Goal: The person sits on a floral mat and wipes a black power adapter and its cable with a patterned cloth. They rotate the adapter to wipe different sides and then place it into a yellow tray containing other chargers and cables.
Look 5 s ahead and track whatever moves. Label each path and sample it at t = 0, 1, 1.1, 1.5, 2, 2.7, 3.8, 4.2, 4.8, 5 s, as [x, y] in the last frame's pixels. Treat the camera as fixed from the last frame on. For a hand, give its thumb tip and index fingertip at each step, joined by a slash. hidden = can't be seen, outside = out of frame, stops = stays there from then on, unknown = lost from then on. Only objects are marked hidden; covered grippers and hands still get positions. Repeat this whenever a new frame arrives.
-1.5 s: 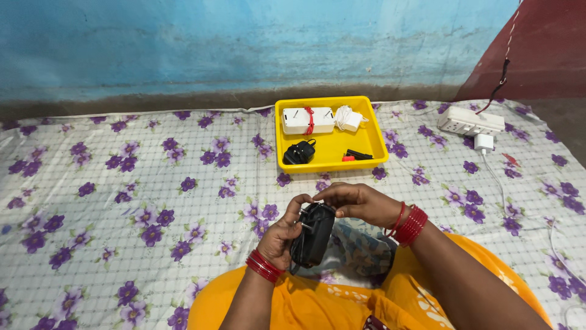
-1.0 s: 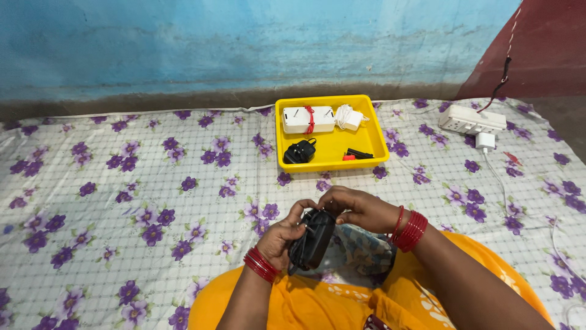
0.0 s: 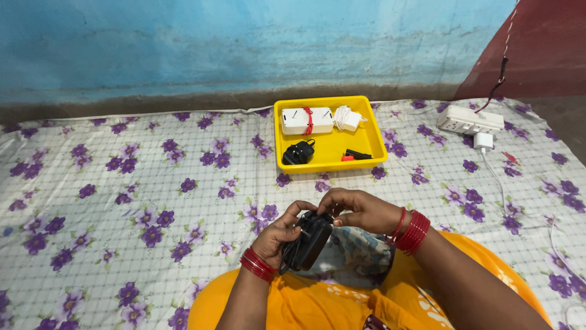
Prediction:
black power adapter with wrapped cable: [308, 241] [308, 238] [307, 239] [307, 238] [307, 237] [308, 239] [284, 213] [285, 218] [304, 226] [294, 223]
patterned cloth: [355, 252] [355, 252] [355, 252] [355, 252] [355, 252] [355, 252] [356, 248] [350, 224] [315, 210] [306, 210]
left hand: [301, 228]/[314, 206] [305, 231]/[312, 205] [305, 231]/[312, 206] [306, 231]/[311, 206] [308, 238]/[311, 207] [309, 240]/[311, 210] [270, 210]/[289, 192] [268, 212]/[300, 194] [296, 210]/[301, 201] [277, 203]/[285, 201]
right hand: [334, 226]/[320, 215] [328, 216]/[322, 209] [328, 216]/[323, 210] [326, 217]/[323, 212] [329, 217]/[323, 209] [326, 216]/[326, 210] [352, 221]/[347, 216] [353, 186]/[348, 185] [318, 196]/[319, 191] [303, 215]/[302, 194]

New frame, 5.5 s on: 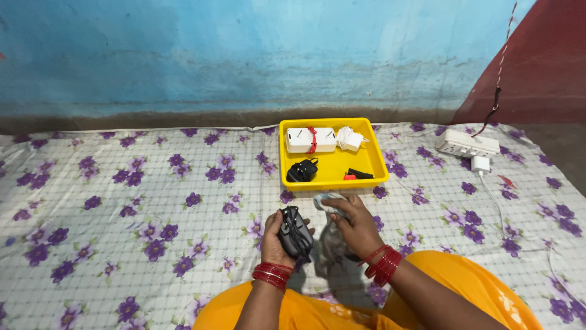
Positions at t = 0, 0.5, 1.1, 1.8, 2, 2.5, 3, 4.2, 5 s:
black power adapter with wrapped cable: [295, 233] [281, 231] [303, 246] [307, 246] [316, 249] [310, 248] [314, 250] [303, 235] [313, 233]
patterned cloth: [332, 234] [310, 252] [306, 219] [312, 220] [338, 250] [330, 239] [335, 243] [326, 254] [336, 248]
left hand: [278, 212]/[286, 211] [259, 216]/[268, 212] [285, 218]/[293, 216] [297, 222]/[302, 211] [311, 226]/[316, 221] [299, 220]/[308, 218] [311, 221]/[316, 220] [291, 212]/[296, 208] [293, 213]/[301, 214]
right hand: [332, 216]/[324, 201] [325, 254]/[299, 240] [308, 236]/[295, 219] [317, 228]/[306, 219] [324, 212]/[315, 204] [317, 220]/[306, 218] [320, 217]/[315, 210] [315, 222]/[313, 214] [322, 217]/[319, 210]

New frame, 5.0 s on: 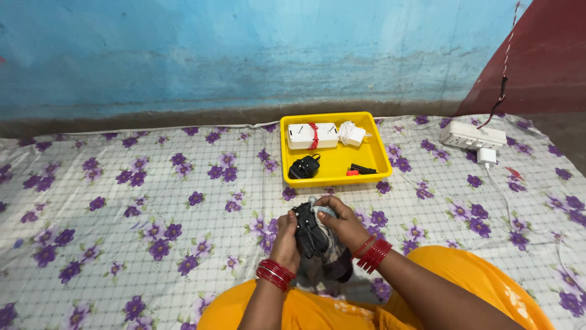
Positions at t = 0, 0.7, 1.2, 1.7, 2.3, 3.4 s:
black power adapter with wrapped cable: [309, 231] [284, 227] [280, 231] [275, 227] [292, 225] [295, 224]
patterned cloth: [332, 245] [301, 239] [293, 244] [297, 235] [295, 210] [331, 215]
left hand: [289, 212]/[298, 211] [266, 208]/[276, 206] [261, 210]/[277, 210] [261, 210]/[267, 205] [271, 207]/[283, 200] [275, 208]/[286, 204]
right hand: [318, 214]/[316, 207] [304, 242]/[289, 227] [303, 250]/[284, 236] [300, 237]/[291, 213] [308, 218]/[294, 204] [327, 206]/[327, 186]

